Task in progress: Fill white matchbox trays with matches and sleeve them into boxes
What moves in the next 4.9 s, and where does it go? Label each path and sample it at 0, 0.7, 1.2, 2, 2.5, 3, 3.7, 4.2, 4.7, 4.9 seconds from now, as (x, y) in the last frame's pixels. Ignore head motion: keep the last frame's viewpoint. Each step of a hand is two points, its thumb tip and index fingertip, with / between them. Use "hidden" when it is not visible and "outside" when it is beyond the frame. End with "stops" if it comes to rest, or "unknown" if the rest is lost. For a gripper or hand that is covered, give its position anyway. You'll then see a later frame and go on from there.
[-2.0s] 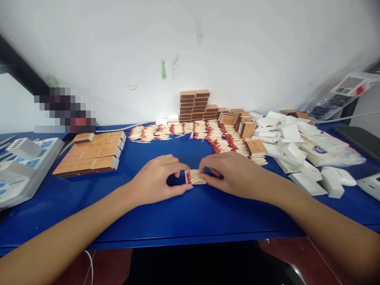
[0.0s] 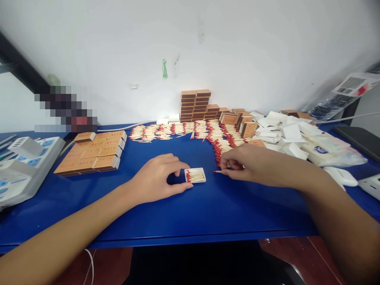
red-tipped match: (220, 172) (198, 175) hidden hidden hidden hidden hidden hidden hidden hidden
red-tipped match: hidden hidden hidden (217, 169) (197, 175) hidden hidden hidden hidden hidden
red-tipped match: hidden hidden hidden hidden hidden (225, 165) (225, 168) (197, 174) hidden hidden
right hand: (226, 172)/(233, 175) (203, 173)/(205, 176) (215, 162)/(216, 167) (225, 169)/(231, 174) (203, 175)/(205, 178) (228, 161)/(229, 166) (227, 164)/(233, 168) (199, 175)/(201, 176) (207, 172)/(210, 176) (204, 173)/(208, 177)

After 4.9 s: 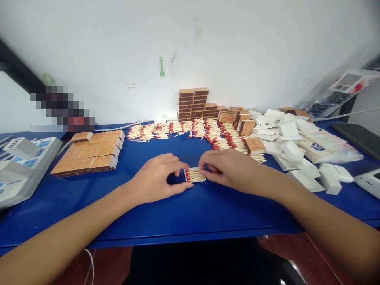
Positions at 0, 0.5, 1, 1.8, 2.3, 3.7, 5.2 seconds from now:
red-tipped match: hidden (221, 166) (207, 163) (197, 170) hidden hidden hidden
red-tipped match: hidden hidden hidden hidden hidden (224, 163) (196, 171)
right hand: (202, 172)/(206, 175) (226, 165)/(233, 169) (210, 163)/(215, 166) (207, 168)/(209, 172) (234, 156)/(235, 163) (230, 165)/(235, 167) (205, 169)/(208, 173)

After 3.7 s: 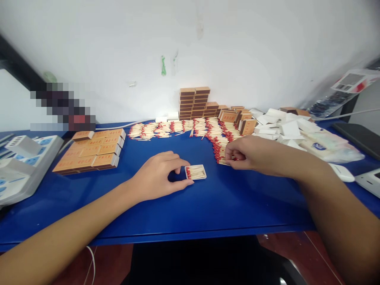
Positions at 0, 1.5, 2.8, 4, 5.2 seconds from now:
red-tipped match: (225, 162) (198, 170) hidden hidden hidden
red-tipped match: hidden hidden (224, 162) (219, 162) (205, 168)
right hand: (232, 164)/(236, 166) (206, 168)/(209, 172) (227, 158)/(230, 162) (222, 160)/(231, 165) (212, 170)/(217, 171)

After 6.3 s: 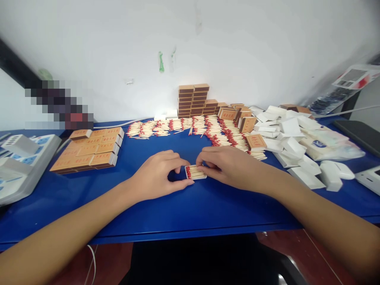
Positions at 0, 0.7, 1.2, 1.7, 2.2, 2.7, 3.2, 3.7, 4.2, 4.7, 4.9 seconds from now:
red-tipped match: hidden hidden hidden hidden hidden hidden (225, 159) (216, 161) (195, 170) (196, 169) hidden
right hand: (200, 167)/(201, 171) (229, 160)/(231, 164) (232, 160)/(231, 162) (231, 158)/(231, 163) (229, 159)/(226, 161) (229, 156)/(230, 157) (228, 157)/(227, 161) (219, 160)/(223, 164) (199, 169)/(202, 171) (203, 167)/(206, 171) (220, 153)/(222, 158)

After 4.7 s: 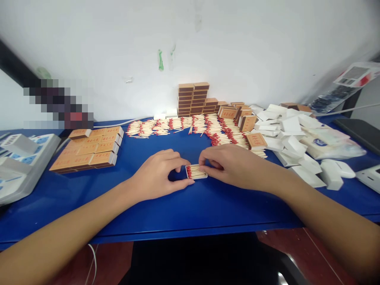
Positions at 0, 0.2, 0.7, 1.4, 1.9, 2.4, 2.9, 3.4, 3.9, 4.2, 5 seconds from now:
white matchbox tray with matches: (197, 172) (196, 171) (194, 170) (194, 170) (196, 169) (195, 169) (195, 170) (195, 170) (189, 165) (189, 166) (185, 164)
orange matchbox sleeve: (256, 140) (256, 140) (256, 140) (256, 140) (256, 140) (256, 140) (256, 140) (256, 140) (258, 139) (258, 138) (212, 166)
red-tipped match: hidden hidden (225, 157) (219, 158) (198, 167) (195, 168) (195, 169) hidden hidden hidden hidden
left hand: (193, 181)/(192, 169) (192, 179)/(191, 168) (190, 179)/(190, 167) (191, 179)/(190, 166) (193, 178)/(191, 166) (193, 178)/(190, 167) (193, 178)/(191, 167) (193, 179)/(191, 168) (186, 175)/(185, 162) (185, 175)/(184, 163) (182, 173)/(181, 161)
right hand: (203, 166)/(207, 171) (221, 152)/(223, 156) (232, 156)/(231, 161) (225, 157)/(229, 161) (205, 167)/(205, 170) (203, 169)/(207, 173) (198, 169)/(205, 171) (195, 169)/(205, 172) (229, 139)/(234, 140) (262, 141)/(256, 130) (210, 180)/(210, 159)

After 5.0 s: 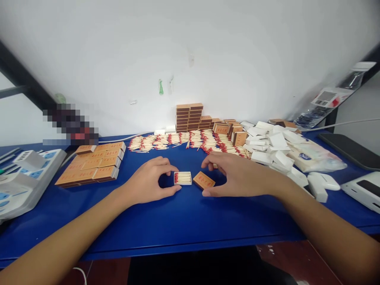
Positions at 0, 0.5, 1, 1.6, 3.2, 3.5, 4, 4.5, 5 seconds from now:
orange matchbox sleeve: (204, 181) (200, 175) (197, 172) (185, 176) (97, 147) stops
empty white matchbox tray: (170, 127) (170, 127) (170, 127) (170, 127) (170, 127) (170, 127) (170, 127) (166, 128) (186, 176)
left hand: (180, 186)/(179, 175) (180, 184)/(179, 175) (181, 183)/(182, 171) (184, 190)/(182, 173) (117, 144)/(109, 135) (168, 167)/(168, 168) (161, 164)/(162, 165) (158, 162)/(158, 163) (181, 189)/(180, 170)
right hand: (205, 194)/(205, 173) (207, 182)/(205, 176) (201, 178)/(198, 170) (192, 183)/(185, 169) (204, 165)/(202, 168) (219, 145)/(220, 151) (177, 131)/(176, 134) (164, 137)/(165, 133) (190, 183)/(190, 182)

